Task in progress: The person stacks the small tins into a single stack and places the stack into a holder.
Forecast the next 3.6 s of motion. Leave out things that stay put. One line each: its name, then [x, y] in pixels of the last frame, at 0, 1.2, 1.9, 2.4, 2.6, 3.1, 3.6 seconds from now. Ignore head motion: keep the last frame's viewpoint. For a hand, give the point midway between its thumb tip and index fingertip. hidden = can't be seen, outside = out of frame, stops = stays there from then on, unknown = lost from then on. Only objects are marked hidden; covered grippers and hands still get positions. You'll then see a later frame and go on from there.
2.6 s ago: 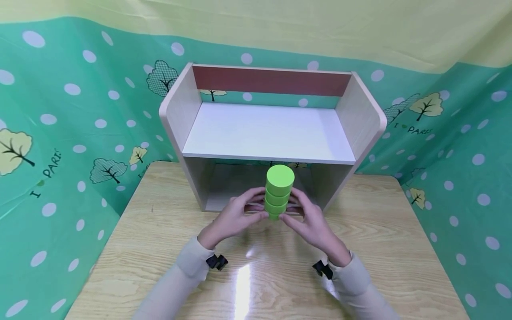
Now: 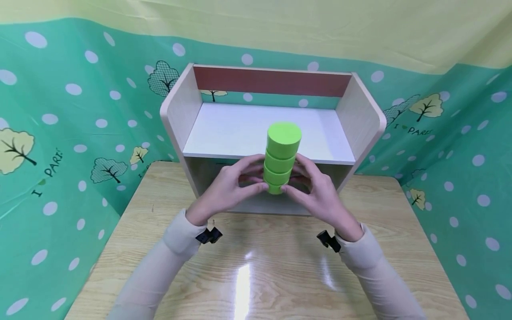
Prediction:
stack of green tins: [281, 157] [281, 131] [280, 123] [280, 119] [280, 117] [278, 113] [277, 110]
left hand: [265, 173] [266, 149] [265, 140] [264, 136] [265, 134] [263, 130] [261, 128]
right hand: [283, 172] [283, 148] [282, 139] [281, 135] [281, 133] [280, 128] [282, 125]

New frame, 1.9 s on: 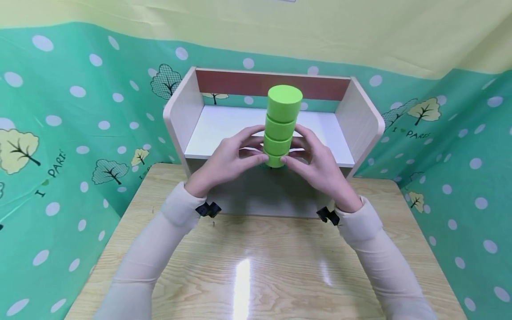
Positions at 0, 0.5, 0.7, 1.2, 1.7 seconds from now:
stack of green tins: [281, 125] [280, 121] [281, 120] [279, 116] [278, 112]
left hand: [266, 142] [265, 137] [266, 136] [264, 132] [262, 130]
right hand: [282, 141] [282, 137] [282, 135] [281, 131] [283, 128]

